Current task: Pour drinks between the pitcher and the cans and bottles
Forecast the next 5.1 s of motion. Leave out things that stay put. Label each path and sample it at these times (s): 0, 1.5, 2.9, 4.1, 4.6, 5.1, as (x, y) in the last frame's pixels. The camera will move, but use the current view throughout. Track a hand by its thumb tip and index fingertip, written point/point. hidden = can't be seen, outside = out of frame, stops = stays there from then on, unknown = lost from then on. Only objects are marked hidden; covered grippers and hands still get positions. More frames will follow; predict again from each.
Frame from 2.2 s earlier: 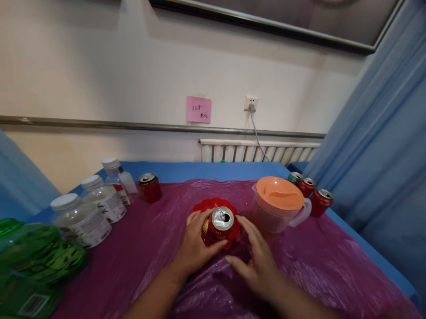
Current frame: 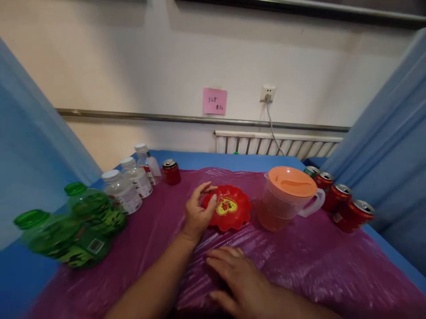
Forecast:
red can with black top band: (171, 172) (167, 169) (232, 207) (223, 196) stops
clear pitcher with orange lid: (285, 199) (285, 199) (285, 199) (285, 199) (277, 196) (274, 195)
left hand: (215, 196)/(211, 184) (175, 169)/(165, 166) (233, 211)/(225, 190) (228, 204)/(219, 187) (226, 205)/(221, 188) (228, 209)/(223, 190)
right hand: (213, 299)/(203, 262) (222, 267)/(216, 252) (219, 219)/(238, 195) (319, 196)/(330, 187) (308, 182)/(309, 197) (297, 171)/(300, 178)

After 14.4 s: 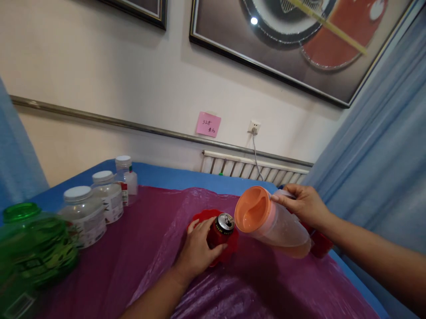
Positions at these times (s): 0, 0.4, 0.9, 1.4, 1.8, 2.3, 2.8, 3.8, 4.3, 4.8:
red can with black top band: (220, 230) (221, 230) (221, 230) (221, 229) (221, 230) (219, 226) (220, 224) (239, 234) (352, 260) (345, 256)
clear pitcher with orange lid: (271, 222) (272, 221) (273, 223) (271, 223) (270, 222) (267, 211) (268, 211) (275, 210) stops
left hand: (221, 244)/(220, 219) (222, 244)/(220, 219) (223, 244)/(220, 219) (223, 245)/(220, 220) (223, 244)/(220, 220) (220, 237)/(213, 212) (219, 236)/(212, 214) (227, 249)/(223, 220) (225, 230)/(219, 212) (223, 229)/(220, 216)
right hand: (270, 196)/(288, 206) (272, 196)/(286, 205) (272, 197)/(289, 206) (269, 197)/(286, 206) (270, 198)/(287, 206) (289, 186)/(295, 202) (293, 200)/(291, 211) (223, 251)/(235, 222) (336, 256)/(348, 250) (334, 247)/(348, 249)

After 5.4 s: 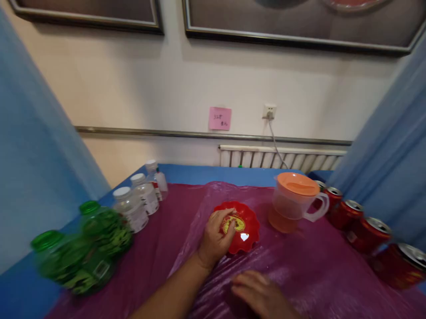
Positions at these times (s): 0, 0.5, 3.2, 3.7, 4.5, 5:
clear pitcher with orange lid: (292, 202) (292, 202) (292, 202) (292, 202) (292, 202) (285, 197)
green plastic bottle: (72, 262) (72, 262) hidden (229, 196) (237, 199) (230, 201)
left hand: (231, 222)/(234, 211) (219, 209)/(218, 198) unknown
right hand: outside/(225, 297) outside/(197, 318) (333, 289)/(327, 276) (332, 286)/(324, 276) (317, 198)/(317, 195) (311, 182)/(315, 196)

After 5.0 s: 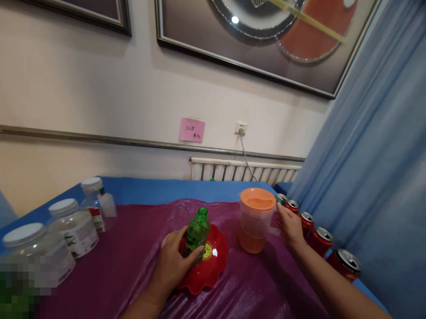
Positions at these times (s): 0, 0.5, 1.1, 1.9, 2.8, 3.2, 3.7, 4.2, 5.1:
clear pitcher with orange lid: (256, 220) (260, 214) (254, 210) (256, 207) (257, 205) stops
green plastic bottle: (197, 234) (199, 238) (202, 240) (203, 242) stops
left hand: (199, 245)/(191, 228) (201, 253)/(195, 232) (201, 257)/(199, 234) (203, 258)/(199, 235) stops
right hand: (278, 204)/(281, 217) (271, 183)/(281, 197) (252, 179)/(273, 187) (249, 180)/(271, 185) (250, 178)/(268, 185) (250, 178)/(268, 184) (249, 178)/(267, 185) (249, 178)/(267, 184) (251, 177)/(270, 183)

